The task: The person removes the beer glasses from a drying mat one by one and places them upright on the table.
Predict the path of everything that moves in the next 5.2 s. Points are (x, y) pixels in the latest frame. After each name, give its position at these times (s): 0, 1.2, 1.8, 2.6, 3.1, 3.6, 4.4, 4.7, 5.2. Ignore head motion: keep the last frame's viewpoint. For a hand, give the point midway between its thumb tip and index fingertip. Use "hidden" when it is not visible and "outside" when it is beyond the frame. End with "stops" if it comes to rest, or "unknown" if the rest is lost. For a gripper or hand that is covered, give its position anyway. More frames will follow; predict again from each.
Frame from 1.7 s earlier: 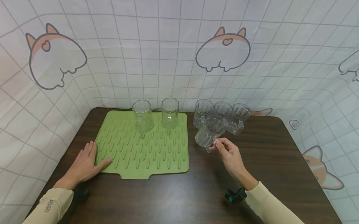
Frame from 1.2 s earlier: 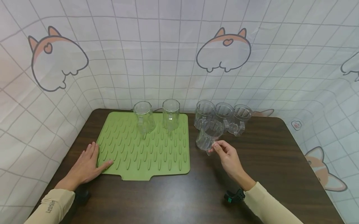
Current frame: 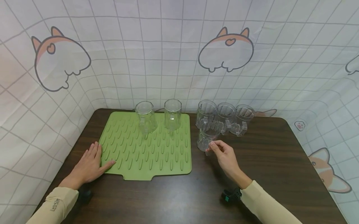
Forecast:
right hand: (208, 143) (221, 123) (198, 119) (164, 125) (155, 123) (148, 122) (142, 126) (143, 127) (144, 129)

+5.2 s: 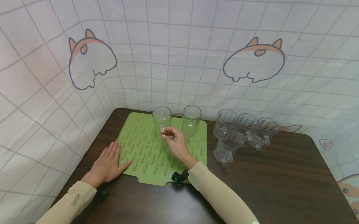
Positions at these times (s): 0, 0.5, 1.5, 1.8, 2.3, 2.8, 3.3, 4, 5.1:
clear beer mug with handle: (163, 123) (161, 124) (165, 132) (169, 135) (170, 137) (174, 131) (179, 127) (184, 129) (190, 137)
right hand: (161, 133) (162, 135) (169, 144) (173, 148) (176, 151) (181, 148) (183, 144) (192, 147) (194, 157)

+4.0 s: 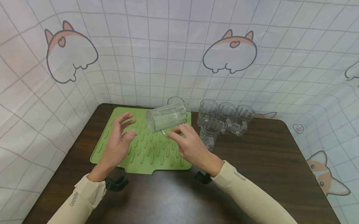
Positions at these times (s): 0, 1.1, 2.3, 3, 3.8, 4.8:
clear beer mug with handle: (167, 118) (173, 126) (174, 127) (174, 126) (175, 124) (180, 124)
left hand: (134, 120) (156, 127) (161, 130) (160, 129) (161, 127) (165, 127)
right hand: (174, 135) (177, 145) (178, 147) (178, 142) (199, 131) (196, 138)

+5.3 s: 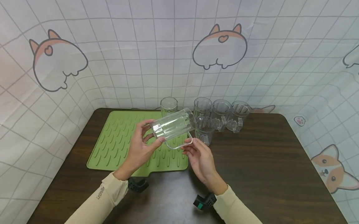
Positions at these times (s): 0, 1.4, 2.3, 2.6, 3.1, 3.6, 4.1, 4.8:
clear beer mug with handle: (174, 125) (181, 128) (185, 124) (190, 119) (203, 112) (218, 110) (231, 114) (243, 122)
left hand: (159, 129) (166, 131) (157, 127) (149, 125) (135, 128) (123, 139) (116, 144) (113, 148)
right hand: (189, 139) (196, 139) (198, 136) (205, 131) (218, 125) (232, 123) (244, 127) (251, 135)

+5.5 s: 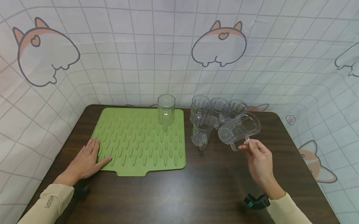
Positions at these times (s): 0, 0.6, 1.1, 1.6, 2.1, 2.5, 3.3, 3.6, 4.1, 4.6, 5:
clear beer mug with handle: (239, 129) (233, 132) (230, 133) (228, 134) (224, 134) (222, 134) stops
right hand: (245, 140) (237, 142) (233, 142) (228, 143) (223, 142) (222, 142) (222, 142) (231, 138) (234, 126) (212, 121) (189, 124)

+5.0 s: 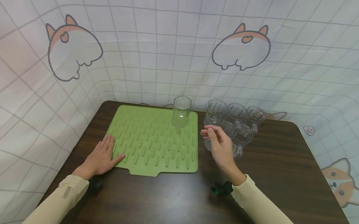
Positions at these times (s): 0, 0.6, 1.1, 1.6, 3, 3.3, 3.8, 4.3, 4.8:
right hand: (205, 128) (187, 129) (186, 124) (181, 124) (182, 121) (180, 121) (177, 122) (177, 123) (180, 122)

